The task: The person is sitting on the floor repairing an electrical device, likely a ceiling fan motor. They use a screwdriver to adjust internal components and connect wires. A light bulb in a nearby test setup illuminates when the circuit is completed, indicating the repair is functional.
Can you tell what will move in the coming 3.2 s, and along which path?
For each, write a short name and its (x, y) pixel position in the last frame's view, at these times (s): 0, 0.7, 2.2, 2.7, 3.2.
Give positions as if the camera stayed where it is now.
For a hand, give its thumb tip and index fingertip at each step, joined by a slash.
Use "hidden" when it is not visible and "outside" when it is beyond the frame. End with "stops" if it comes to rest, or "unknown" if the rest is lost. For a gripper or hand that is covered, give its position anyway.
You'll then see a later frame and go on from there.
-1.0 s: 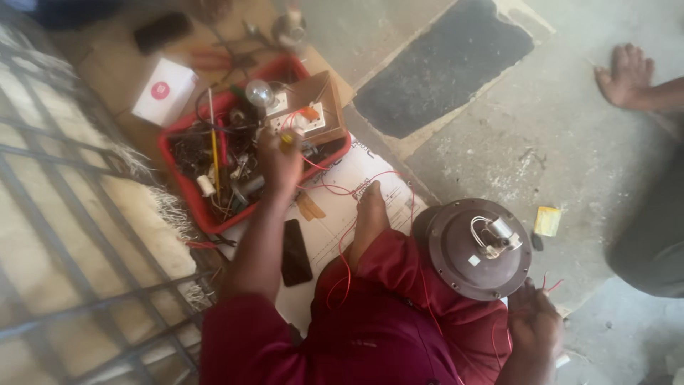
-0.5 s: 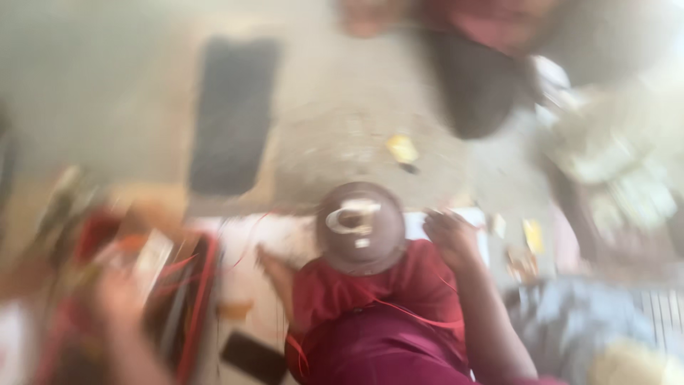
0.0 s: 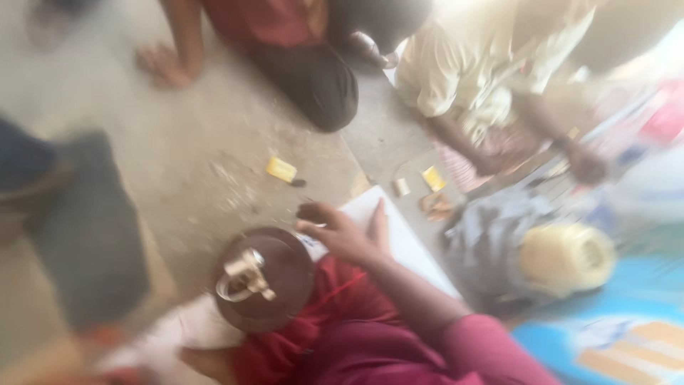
brown fan motor cover: (262, 279) (261, 286) (490, 196) (469, 179) (436, 159)
yellow-handled screwdriver: hidden (198, 332) outside hidden hidden
red test wire: (349, 309) (338, 297) stops
right hand: (303, 218)/(305, 204) (276, 241)/(270, 237) (520, 202)/(499, 179) (501, 172)/(475, 155) (462, 167)/(450, 169)

